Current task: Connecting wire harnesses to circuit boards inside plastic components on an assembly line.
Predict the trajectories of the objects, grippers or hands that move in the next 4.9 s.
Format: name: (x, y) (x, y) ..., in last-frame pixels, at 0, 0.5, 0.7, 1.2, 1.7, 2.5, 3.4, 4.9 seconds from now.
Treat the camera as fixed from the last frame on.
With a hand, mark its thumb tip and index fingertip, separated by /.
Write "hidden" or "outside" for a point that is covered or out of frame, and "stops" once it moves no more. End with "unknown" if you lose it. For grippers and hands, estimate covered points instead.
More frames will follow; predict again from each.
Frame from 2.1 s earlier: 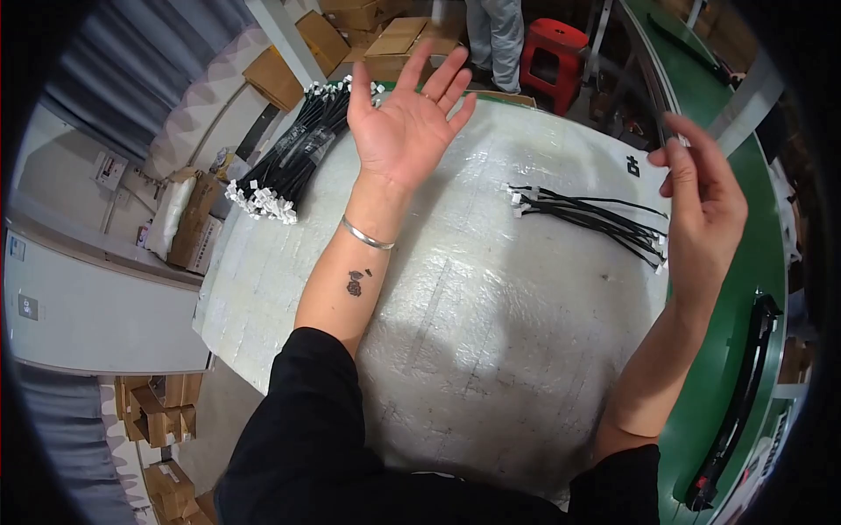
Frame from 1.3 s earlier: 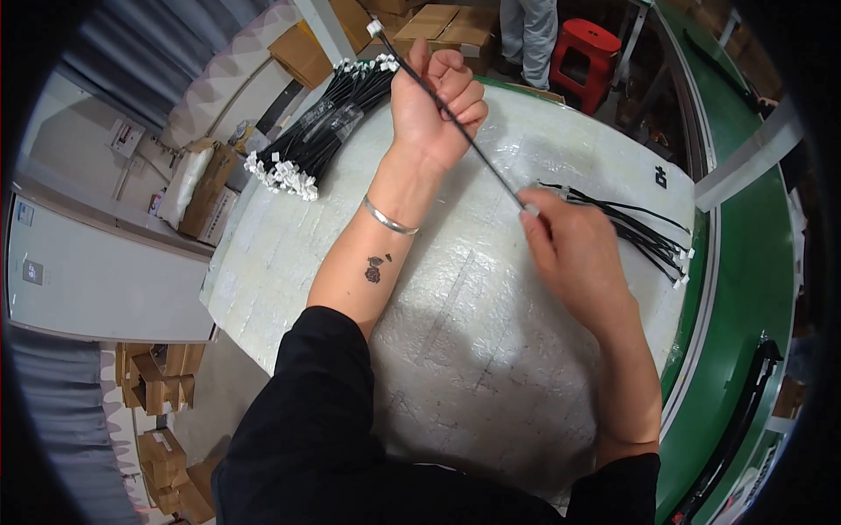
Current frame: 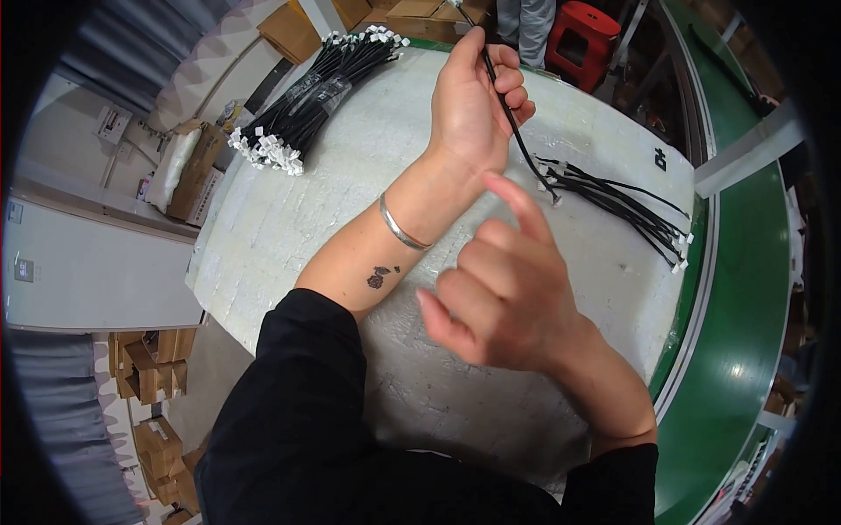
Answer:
black cable with white connectors: (503, 102) (506, 100) (509, 102) (515, 107) (524, 122) (541, 145) (551, 160) hidden
right hand: (440, 286)/(462, 290) (420, 312)/(459, 323) (424, 310)/(456, 318) (424, 311)/(456, 319) (444, 280)/(474, 295) (446, 285)/(465, 287) (474, 285)/(477, 282) (418, 308)/(440, 308)

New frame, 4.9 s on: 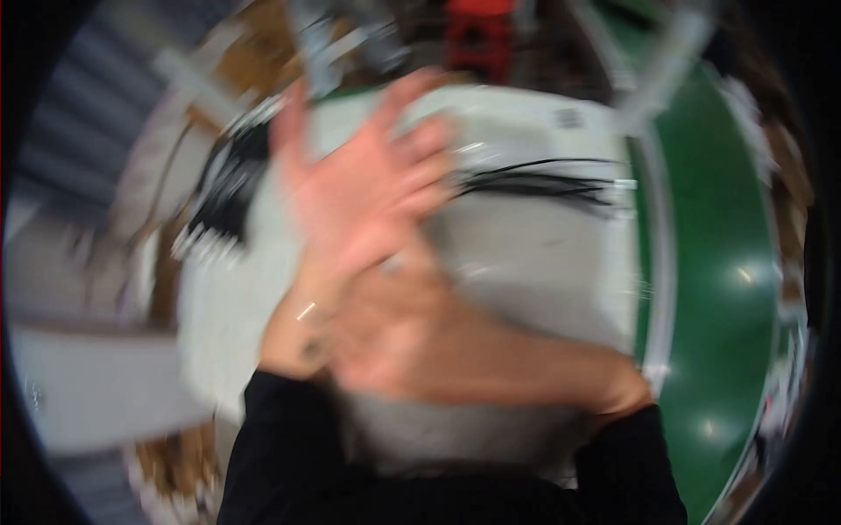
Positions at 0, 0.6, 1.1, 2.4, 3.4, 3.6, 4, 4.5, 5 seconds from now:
black cable with white connectors: hidden (305, 149) (533, 138) (400, 100) (461, 92) (483, 109) (507, 113) (594, 127) (511, 41)
left hand: (263, 112)/(399, 90) (281, 158)/(288, 130) (411, 178)/(438, 204) (394, 172)/(422, 176) (424, 192)/(449, 165) (440, 212)/(449, 158) (498, 267)/(455, 164) (515, 336)/(504, 195) (519, 313)/(542, 264)
right hand: (333, 356)/(348, 351) (348, 194)/(363, 131) (666, 48)/(619, 60) (395, 130)/(392, 150) (436, 95)/(413, 100) (442, 92)/(415, 98) (460, 98)/(431, 87) (502, 89)/(437, 117) (516, 59)/(491, 71)

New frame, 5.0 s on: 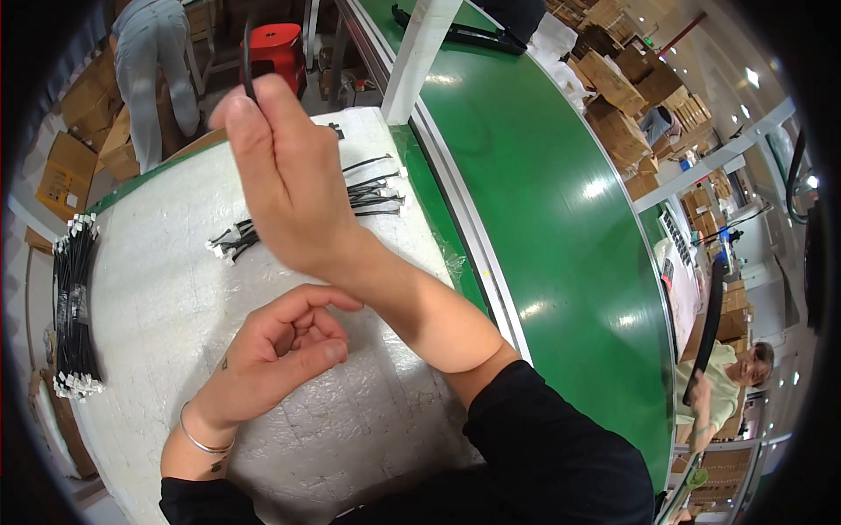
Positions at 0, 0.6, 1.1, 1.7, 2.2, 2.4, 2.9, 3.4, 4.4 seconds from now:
black cable with white connectors: (248, 79) (358, 12) (309, 19) (364, 15) (313, 27) (326, 23) (232, 89) (145, 197) (434, 210)
left hand: (340, 346)/(350, 287) (358, 348)/(371, 321) (353, 334)/(367, 309) (346, 321)/(361, 300) (339, 317)/(354, 291) (331, 316)/(347, 290) (240, 249)/(249, 188) (75, 209)/(102, 165) (295, 269)/(295, 256)
right hand: (245, 100)/(242, 116) (337, 27)/(281, 64) (309, 40)/(282, 9) (343, 42)/(310, 29) (291, 77)/(276, 35) (289, 81)/(283, 51) (247, 118)/(238, 89) (248, 176)/(246, 153) (312, 215)/(322, 201)

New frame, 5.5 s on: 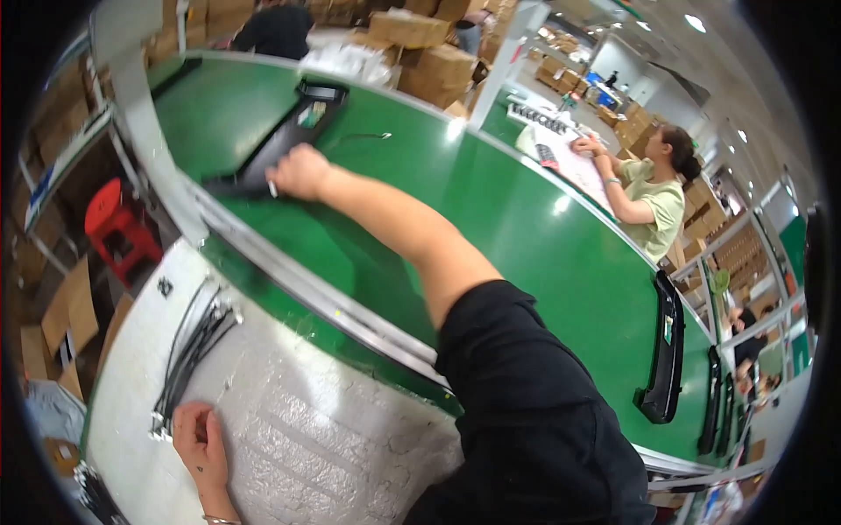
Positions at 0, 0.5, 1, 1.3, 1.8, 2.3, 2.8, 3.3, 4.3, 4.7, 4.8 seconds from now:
black cable with white connectors: (335, 144) (312, 226) (289, 396) (294, 518) (343, 480) (359, 417) (360, 408) (352, 433) (525, 243) stops
black plastic panel with circuit board: (282, 144) (389, 327) (301, 512) outside outside outside outside (287, 518) (421, 194) stops
left hand: (209, 416)/(208, 412) (282, 434)/(299, 404) outside outside (297, 471)/(306, 472) (310, 510)/(272, 472) (316, 512)/(281, 475) (314, 517)/(269, 476) unknown
right hand: (284, 185)/(285, 178) (405, 442)/(401, 433) (360, 409)/(355, 394) (299, 470)/(299, 455) (321, 469)/(317, 462) (350, 434)/(343, 435) (354, 439)/(347, 440) (356, 481)/(338, 476) (342, 214)/(340, 187) (138, 369)/(129, 357) (158, 383)/(153, 373)

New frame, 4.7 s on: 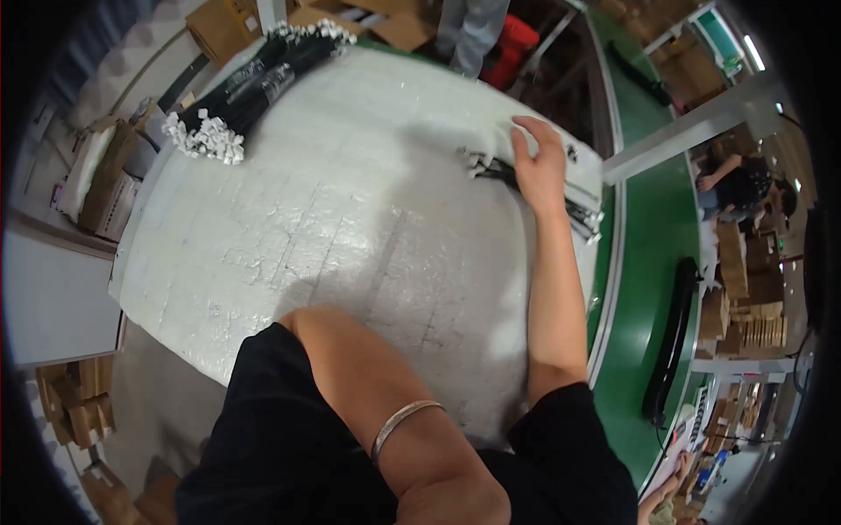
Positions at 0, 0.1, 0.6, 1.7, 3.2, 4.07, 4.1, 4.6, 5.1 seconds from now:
black cable with white connectors: hidden (553, 177) (553, 178) (583, 214) (623, 247) (599, 224) (599, 222) (556, 226) (552, 211)
right hand: (511, 139)/(514, 126) (492, 158)/(492, 149) (522, 157)/(522, 151) (514, 201)/(510, 191) (579, 182)/(575, 175) (572, 168)/(568, 168) (571, 166)/(568, 166) (521, 171)/(522, 161) (516, 161)/(515, 154)

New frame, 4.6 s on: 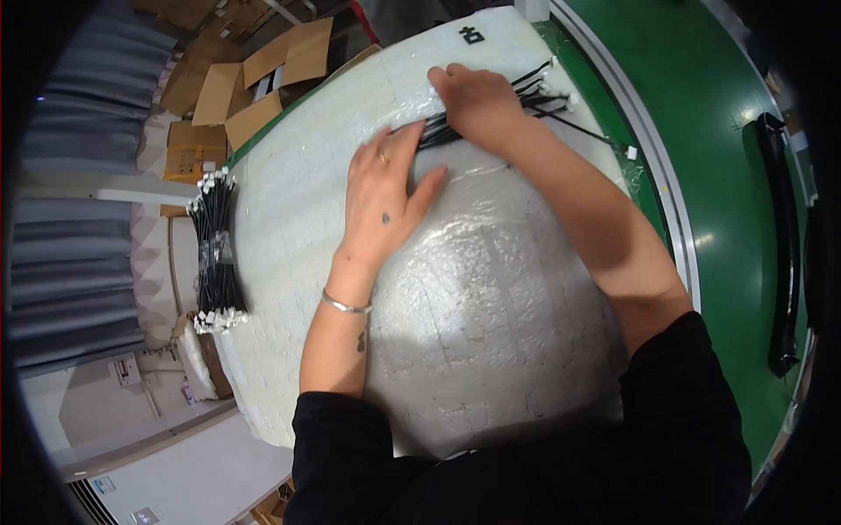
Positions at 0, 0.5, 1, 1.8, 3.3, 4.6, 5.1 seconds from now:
black cable with white connectors: (541, 113) (522, 100) (559, 100) (602, 78) (799, 240) (628, 349) (683, 316)
black plastic panel with circuit board: outside outside outside outside (747, 149) (479, 327) (479, 327)
small bunch of loose black cables: (460, 121) (454, 123) (455, 129) (419, 138) (441, 156) (442, 176) (442, 176)
left hand: (440, 178)/(421, 133) (418, 160)/(412, 135) (398, 175)/(395, 156) (384, 172)/(385, 157) (411, 176)/(403, 142) (547, 328)/(542, 343) (551, 319)/(541, 298)
right hand: (452, 95)/(443, 85) (435, 92)/(430, 85) (487, 55)/(483, 52) (503, 37)/(518, 43) (757, 234)/(771, 234) (565, 342)/(561, 334) (607, 314)/(610, 309)

